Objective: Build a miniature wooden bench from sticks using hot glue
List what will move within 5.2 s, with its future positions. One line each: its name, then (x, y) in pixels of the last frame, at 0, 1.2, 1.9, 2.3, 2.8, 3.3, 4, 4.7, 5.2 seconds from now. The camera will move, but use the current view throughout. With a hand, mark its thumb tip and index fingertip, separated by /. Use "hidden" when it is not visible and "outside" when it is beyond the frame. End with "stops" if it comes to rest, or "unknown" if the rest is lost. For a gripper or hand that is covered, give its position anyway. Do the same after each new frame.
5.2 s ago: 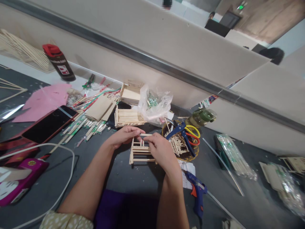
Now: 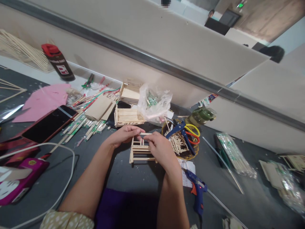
right hand: (151, 141)/(142, 141) (151, 141)/(142, 141) (151, 141)/(142, 141) (152, 140)/(143, 140) (168, 134)/(161, 131) (152, 140)/(143, 140) (150, 141)/(142, 141) stops

